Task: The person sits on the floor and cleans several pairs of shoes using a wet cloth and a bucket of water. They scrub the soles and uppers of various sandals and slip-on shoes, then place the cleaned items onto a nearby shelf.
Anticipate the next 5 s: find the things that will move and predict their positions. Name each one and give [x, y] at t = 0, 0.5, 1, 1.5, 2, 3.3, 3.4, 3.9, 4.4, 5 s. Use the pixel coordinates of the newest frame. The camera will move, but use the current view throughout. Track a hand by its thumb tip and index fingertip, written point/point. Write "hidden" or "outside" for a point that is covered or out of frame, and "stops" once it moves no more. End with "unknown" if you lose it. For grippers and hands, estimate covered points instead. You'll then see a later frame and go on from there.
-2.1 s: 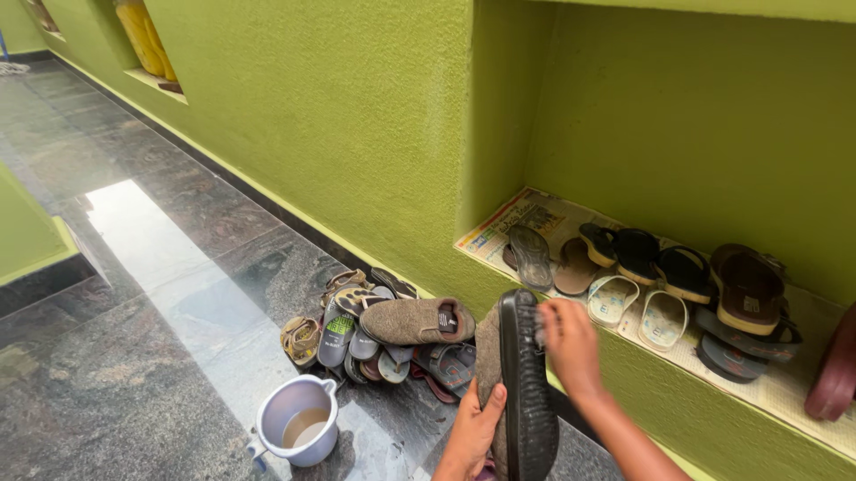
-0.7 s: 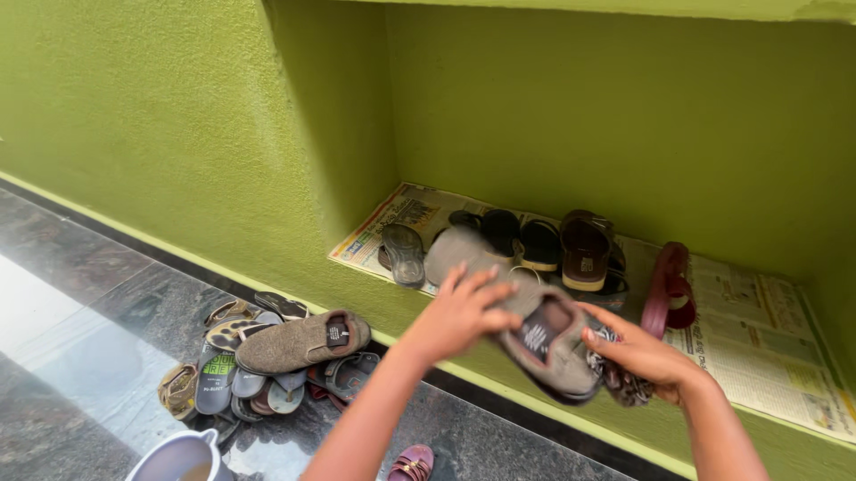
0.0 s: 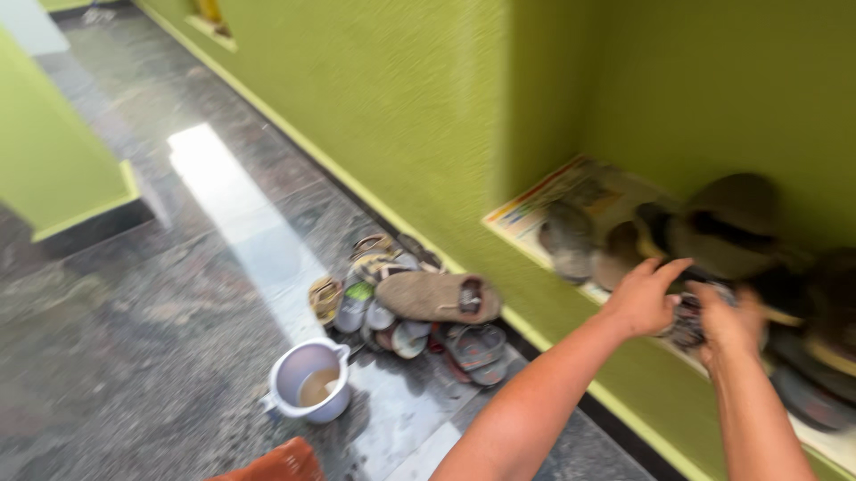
brown fabric slip-on shoe: [437, 297] [426, 287] [462, 262] [469, 423] [425, 405] [485, 385] [492, 383] [526, 400] [484, 352] [475, 361]
patterned cleaning cloth: [695, 315] [481, 287] [524, 266] [506, 325] [485, 396] [539, 400] [524, 403] [592, 365] [494, 395] [558, 353]
left hand: [673, 301]/[683, 258] [464, 314]/[477, 300] [477, 302]/[473, 286] [488, 330]/[509, 343] [435, 339]/[453, 344] [538, 410]/[530, 368] [530, 410]/[526, 370] [536, 453]/[540, 386] [482, 358]/[496, 368] [468, 362]/[486, 365]
right hand: [696, 285]/[719, 282] [464, 282]/[487, 275] [517, 258]/[533, 243] [525, 357]/[532, 342] [482, 432]/[481, 405] [508, 424]/[513, 389] [503, 420]/[508, 393] [560, 336]/[560, 345] [481, 413]/[493, 376] [490, 399]/[494, 382]

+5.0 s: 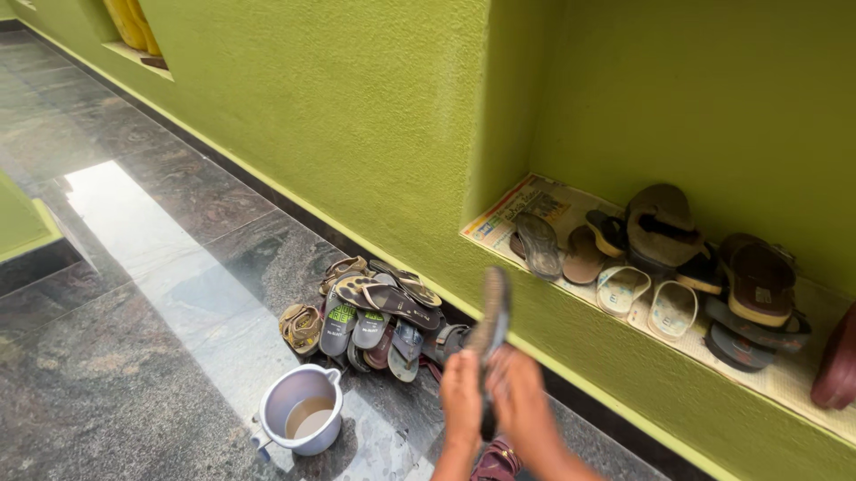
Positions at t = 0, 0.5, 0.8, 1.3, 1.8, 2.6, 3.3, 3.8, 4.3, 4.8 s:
brown fabric slip-on shoe: [491, 341] [530, 362] [541, 376] [539, 353] [545, 368] [483, 386] [478, 377] [485, 383] [493, 318] [426, 326]
patterned cleaning cloth: [546, 334] [584, 300] [611, 299] [589, 332] [614, 312] [534, 347] [557, 351] [555, 345] [583, 339] [490, 400]
left hand: [469, 352]/[484, 355] [525, 393]/[519, 372] [511, 417]/[509, 399] [529, 404]/[514, 393] [524, 407]/[508, 399] [525, 393]/[473, 315] [525, 400]/[502, 324] [529, 402]/[531, 354] [520, 359]/[496, 357] [437, 341]/[444, 337]
right hand: [495, 380]/[496, 365] [574, 298]/[575, 292] [594, 294]/[598, 294] [582, 326]/[591, 322] [596, 309]/[604, 300] [524, 368]/[523, 343] [544, 347]/[546, 334] [542, 353]/[541, 337] [561, 329]/[570, 321] [484, 397]/[487, 377]

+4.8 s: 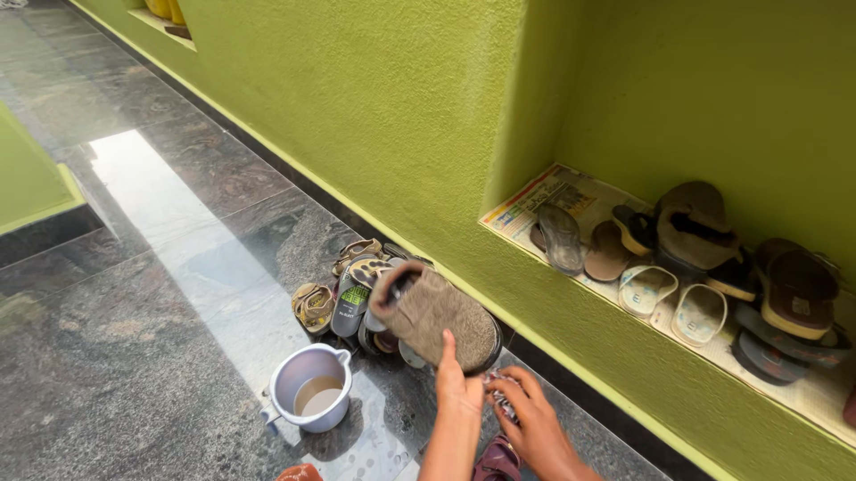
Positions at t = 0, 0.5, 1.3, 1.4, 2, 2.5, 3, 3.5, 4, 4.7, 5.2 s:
brown fabric slip-on shoe: [436, 315] [446, 323] [475, 310] [477, 312] [461, 313] [444, 309] [548, 343] [519, 342] [536, 376] [515, 333] [539, 339]
patterned cleaning cloth: [502, 397] [536, 359] [563, 355] [567, 361] [551, 374] [538, 363] [623, 286] [567, 348] [636, 290] [575, 331] [534, 332]
left hand: [447, 332]/[454, 328] [466, 344]/[454, 338] [488, 343]/[480, 328] [488, 344]/[480, 330] [477, 341]/[462, 332] [463, 336]/[448, 329] [531, 373]/[542, 364] [507, 372]/[507, 346] [509, 401]/[518, 370] [496, 347]/[476, 317] [503, 354]/[495, 327]
right hand: [495, 394]/[499, 373] [520, 356]/[526, 346] [546, 353]/[552, 348] [548, 352]/[555, 349] [539, 367]/[544, 358] [525, 363]/[532, 355] [612, 267]/[607, 263] [555, 336]/[553, 327] [622, 276]/[619, 272] [578, 336]/[583, 313] [530, 347]/[527, 323]

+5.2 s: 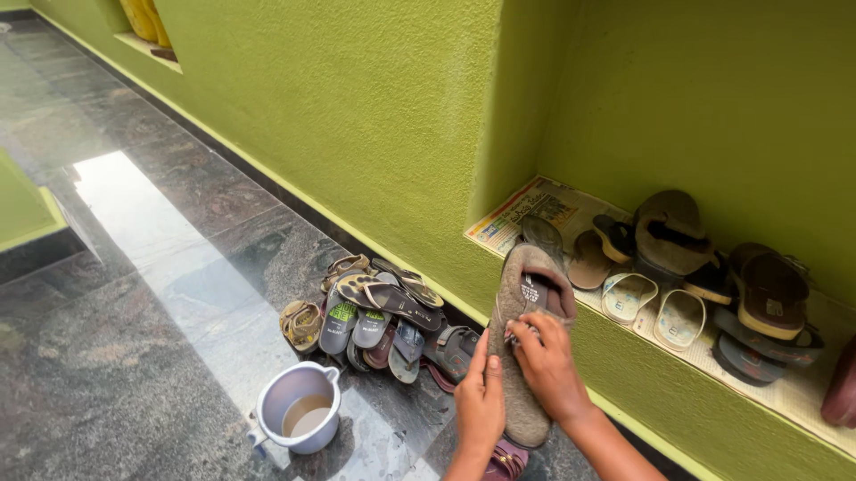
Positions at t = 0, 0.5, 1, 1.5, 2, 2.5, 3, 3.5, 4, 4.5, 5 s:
brown fabric slip-on shoe: [527, 341] [494, 327] [495, 325] [507, 326] [548, 332] [569, 336] [529, 360] [498, 378] [469, 405] [464, 408] [470, 400]
patterned cleaning cloth: [522, 334] [518, 343] [523, 342] [512, 355] [583, 324] [648, 296] [596, 332] [526, 338] [537, 342] [517, 334] [529, 344]
left hand: [492, 357]/[483, 331] [458, 342]/[450, 321] [455, 339]/[445, 319] [490, 361]/[465, 327] [500, 382]/[466, 338] [511, 381]/[493, 339] [523, 382]/[482, 330] [491, 354]/[476, 331] [478, 357]/[478, 330] [465, 359]/[460, 334] [459, 357]/[453, 334]
right hand: [518, 349]/[514, 325] [513, 357]/[514, 348] [522, 357]/[521, 338] [509, 375]/[509, 355] [513, 366]/[504, 357] [643, 280]/[632, 286] [581, 313]/[573, 314] [517, 363]/[519, 322] [513, 357]/[522, 325] [516, 361]/[513, 339] [525, 362]/[520, 341]

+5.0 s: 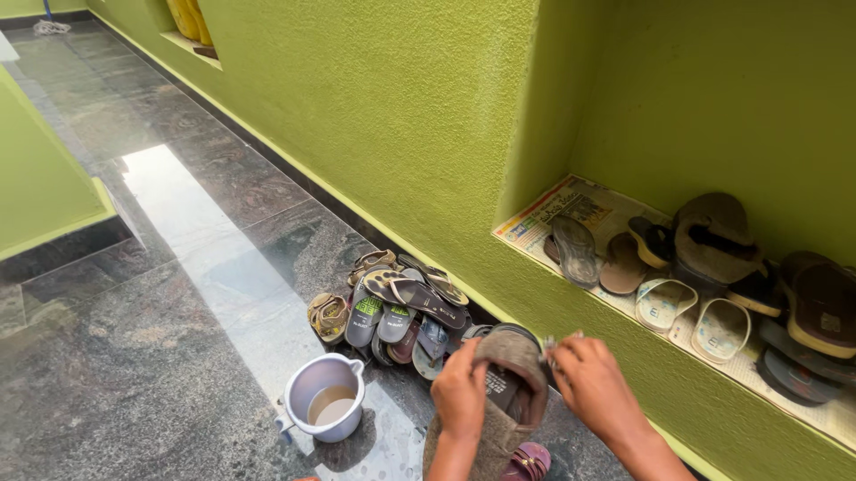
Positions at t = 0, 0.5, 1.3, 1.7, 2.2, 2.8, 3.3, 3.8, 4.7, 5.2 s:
brown fabric slip-on shoe: [491, 404] [485, 408] [485, 390] [522, 384] [531, 384] [581, 394] [557, 389] [539, 371] [586, 362] [587, 368]
patterned cleaning cloth: [554, 350] [516, 357] [517, 396] [548, 365] [548, 360] [566, 340] [521, 350] [542, 353] [583, 359] [563, 368]
left hand: [481, 359]/[475, 336] [496, 367]/[494, 338] [458, 352]/[441, 333] [508, 361]/[463, 327] [492, 353]/[463, 345] [501, 365]/[479, 354] [490, 370]/[447, 339] [505, 364]/[462, 341] [563, 369]/[497, 340] [554, 369]/[494, 339]
right hand: [549, 369]/[544, 346] [518, 366]/[521, 350] [509, 419]/[512, 386] [544, 380]/[556, 334] [537, 387]/[540, 345] [545, 362]/[535, 342] [507, 359]/[529, 329] [519, 411]/[490, 384] [583, 386]/[592, 344] [567, 397]/[554, 364]

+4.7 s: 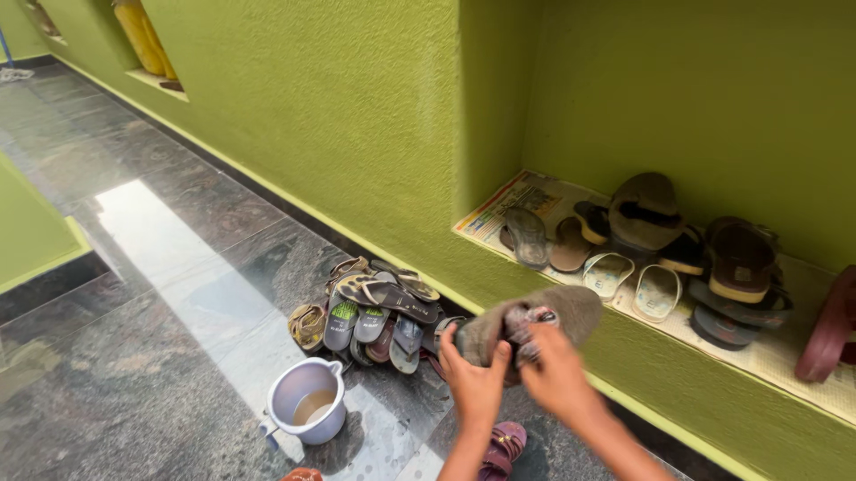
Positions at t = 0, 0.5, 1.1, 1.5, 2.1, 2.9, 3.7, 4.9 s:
brown fabric slip-on shoe: [530, 331] [532, 337] [537, 332] [538, 317] [579, 192] [558, 205] stops
patterned cleaning cloth: [531, 331] [517, 342] [574, 314] [625, 297] [581, 268] [505, 252] [429, 258] [486, 369]
dark flip-flop with cream straps and toe print: [388, 298] [388, 298] [388, 298] [388, 298] [388, 298] [388, 298] [386, 302] [439, 344]
left hand: [511, 341]/[453, 322] [504, 342]/[451, 322] [492, 357]/[457, 326] [488, 348]/[452, 323] [543, 220]/[518, 223] [456, 289]/[456, 290] [379, 307]/[376, 315] [409, 345]/[474, 326]
right hand: [533, 355]/[538, 316] [522, 368]/[510, 340] [571, 328]/[569, 306] [628, 316]/[638, 284] [574, 229]/[569, 238] [496, 240]/[500, 231] [428, 267]/[430, 238] [504, 413]/[475, 375]

